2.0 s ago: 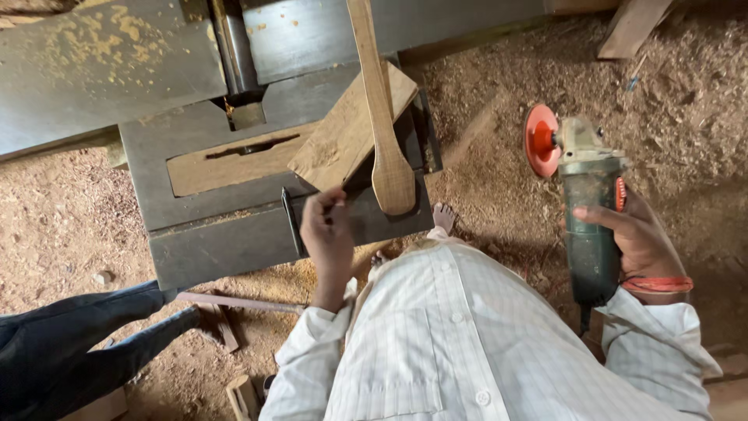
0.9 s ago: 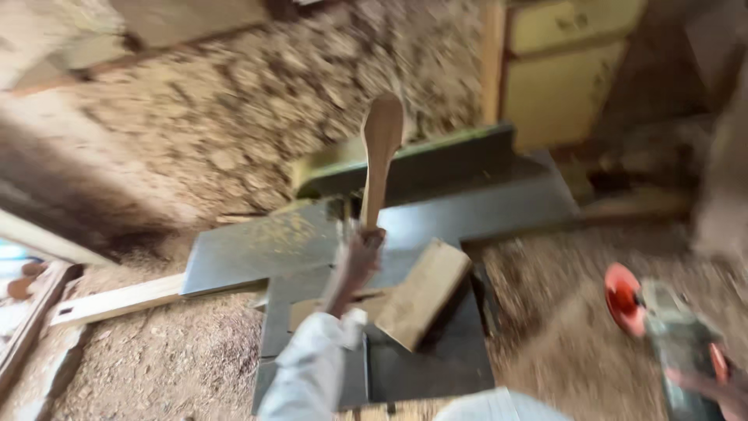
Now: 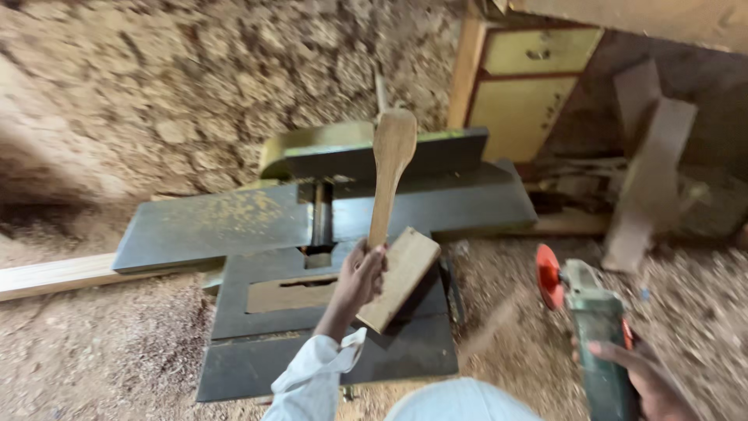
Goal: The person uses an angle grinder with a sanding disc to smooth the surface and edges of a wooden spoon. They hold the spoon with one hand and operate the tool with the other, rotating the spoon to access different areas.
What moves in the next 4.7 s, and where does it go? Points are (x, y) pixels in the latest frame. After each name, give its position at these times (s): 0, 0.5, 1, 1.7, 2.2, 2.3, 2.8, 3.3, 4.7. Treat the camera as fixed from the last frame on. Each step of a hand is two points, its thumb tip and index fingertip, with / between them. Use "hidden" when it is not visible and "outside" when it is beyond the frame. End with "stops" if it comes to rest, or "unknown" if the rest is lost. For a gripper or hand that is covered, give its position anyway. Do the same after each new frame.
wooden spoon: (386, 187) (435, 255) (396, 209) (413, 222) (408, 266) (407, 269) (405, 275) (405, 271) (401, 296)
angle grinder with orange sanding disc: (596, 327) (603, 337) (590, 333) (586, 324) (573, 321) (562, 316) (483, 298) (504, 282) (582, 321)
left hand: (379, 250)/(384, 247) (404, 303)/(394, 287) (428, 264)/(418, 270) (412, 279)/(402, 281) (370, 303)/(361, 299) (370, 307)/(359, 304) (368, 316)/(362, 309) (368, 318)/(360, 306) (421, 354)/(412, 354)
right hand: (595, 348)/(585, 332) (602, 353)/(590, 342) (589, 346)/(576, 333) (585, 337)/(571, 325) (565, 341)/(564, 308) (552, 338)/(553, 302) (486, 331)/(483, 274) (497, 312)/(496, 271) (576, 335)/(572, 312)

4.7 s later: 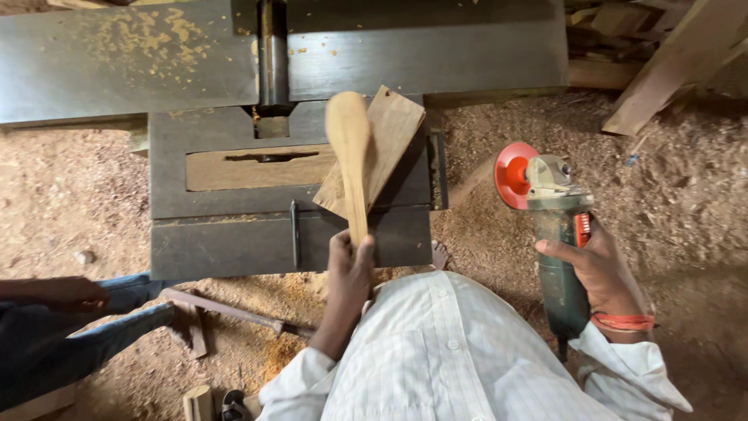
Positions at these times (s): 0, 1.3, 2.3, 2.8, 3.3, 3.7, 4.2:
wooden spoon: (353, 173) (381, 133) (383, 130) (378, 139) (378, 141) (383, 132) (383, 137)
angle grinder with orange sanding disc: (556, 228) (547, 208) (426, 182) (437, 164) (439, 153) (412, 174) (438, 169)
left hand: (370, 240)/(361, 236) (351, 198)/(314, 165) (362, 206)/(325, 172) (364, 208)/(330, 175) stops
right hand: (543, 244)/(548, 216) (536, 236)/(535, 200) (427, 220)/(424, 164) (436, 198)/(434, 145) (435, 193)/(435, 143) (415, 212)/(415, 158) (441, 205)/(438, 142)

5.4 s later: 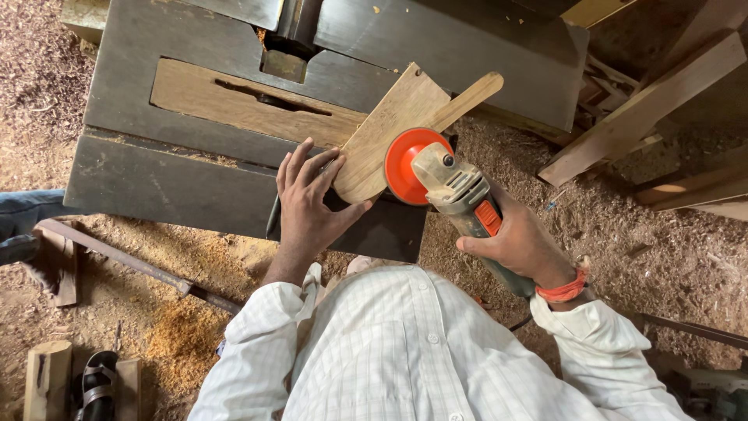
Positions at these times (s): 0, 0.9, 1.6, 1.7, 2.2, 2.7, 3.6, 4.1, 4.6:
wooden spoon: (415, 134) (415, 135) (410, 138) (408, 138) (408, 137) (402, 142) (408, 137) (404, 138) (401, 143)
angle grinder with orange sanding disc: (466, 207) (470, 203) (468, 191) (470, 188) (495, 175) (487, 204) (447, 210) (456, 208) (475, 195)
left hand: (368, 203)/(344, 158) (369, 203)/(344, 158) (368, 206)/(344, 165) (367, 207)/(345, 165) (362, 201)/(339, 157) (341, 186)/(313, 143) (350, 192)/(337, 168) stops
right hand: (460, 243)/(471, 177) (465, 241)/(468, 192) (458, 225)/(469, 167) (459, 222)/(472, 163) (477, 207)/(490, 160) (470, 237)/(479, 189) (437, 252)/(440, 187) (444, 244)/(454, 183) (457, 231)/(470, 180)

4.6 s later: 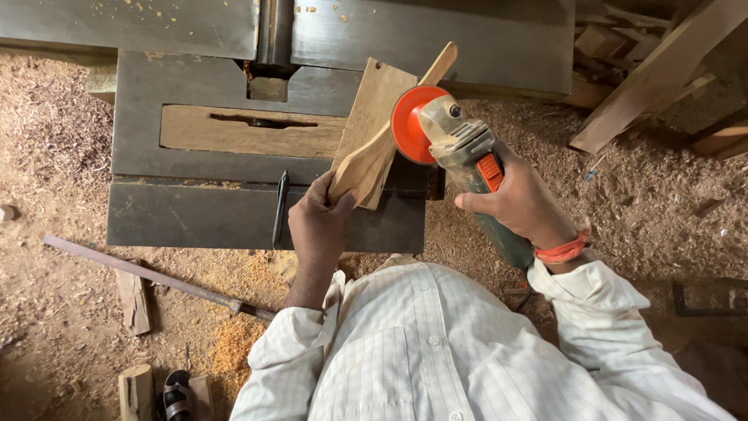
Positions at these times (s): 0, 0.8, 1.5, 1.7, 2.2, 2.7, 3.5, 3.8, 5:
angle grinder with orange sanding disc: (470, 164) (442, 187) (461, 173) (445, 187) (435, 193) (447, 177) (473, 198) (459, 200) (461, 186)
left hand: (354, 189)/(334, 169) (348, 197)/(335, 173) (346, 196)/(330, 173) (343, 196)/(330, 173) (341, 197)/(329, 175) (342, 198)/(331, 176) (335, 200)/(324, 174) stops
right hand: (458, 202)/(463, 151) (442, 228)/(437, 169) (450, 213)/(458, 148) (441, 232)/(441, 167) (430, 233)/(430, 162) (438, 218)/(451, 141) (461, 236)/(464, 181) (454, 245)/(448, 185) (457, 229)/(450, 173)

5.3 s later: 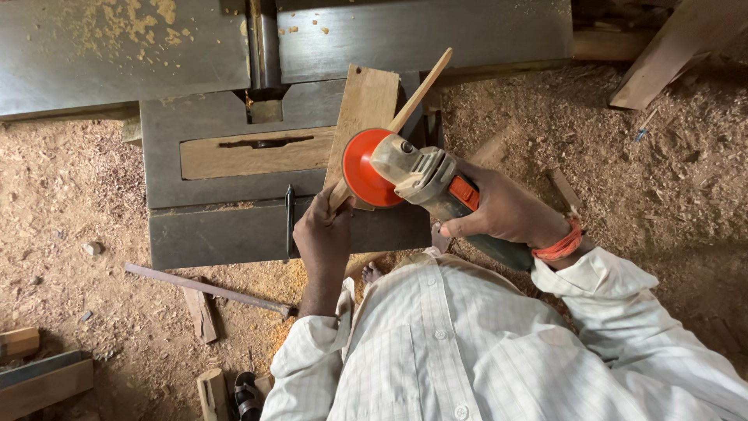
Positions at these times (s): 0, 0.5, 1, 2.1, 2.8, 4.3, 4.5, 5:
wooden spoon: (390, 131) (382, 133) (387, 137) (386, 145) (385, 141) (388, 145) (394, 139) (375, 144)
angle grinder with orange sanding disc: (439, 192) (451, 161) (433, 188) (454, 166) (472, 178) (470, 151) (545, 154) (593, 202)
left hand: (350, 199)/(337, 185) (348, 201)/(333, 189) (338, 195)/(335, 187) (341, 195)/(336, 195) (365, 219)/(311, 180) (378, 230)/(332, 202) (337, 201)/(327, 180) (353, 89)/(376, 97)
right hand: (443, 234)/(429, 178) (448, 200)/(445, 141) (437, 230)/(428, 153) (448, 206)/(458, 126) (464, 220)/(464, 161) (459, 192)/(467, 127) (525, 193)/(535, 141) (573, 229)/(585, 185)

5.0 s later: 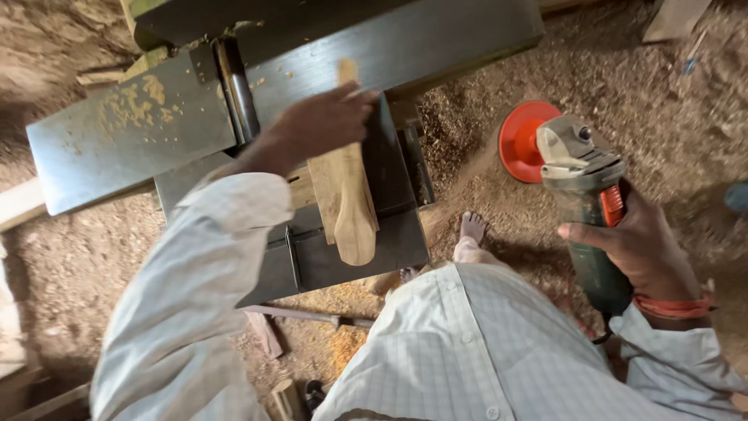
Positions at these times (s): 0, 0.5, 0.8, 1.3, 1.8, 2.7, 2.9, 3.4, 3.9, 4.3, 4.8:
wooden spoon: (352, 170) (340, 186) (380, 207) (374, 219) (377, 217) (371, 225) (364, 222) (351, 224) (349, 226) (353, 216) (349, 227)
angle grinder with orange sanding disc: (584, 199) (585, 212) (526, 241) (429, 279) (419, 262) (409, 263) (421, 244) (417, 257) (394, 248) (391, 215) (404, 242)
left hand: (321, 121)/(346, 123) (313, 239)/(293, 246) (372, 267)/(373, 259) (368, 277)/(376, 281) (371, 279)/(374, 289) (361, 286)/(357, 293) (356, 288)/(352, 286) (349, 292)/(348, 294) (348, 295)/(344, 296) (350, 297)/(346, 294) (348, 298)/(346, 304)
right hand: (563, 232)/(576, 181) (563, 241)/(579, 189) (506, 278)/(519, 220) (433, 313)/(433, 231) (428, 298)/(419, 216) (418, 303)/(406, 215) (426, 287)/(418, 204) (418, 302)/(406, 232) (404, 287)/(389, 201) (403, 249)/(391, 168) (404, 285)/(396, 194)

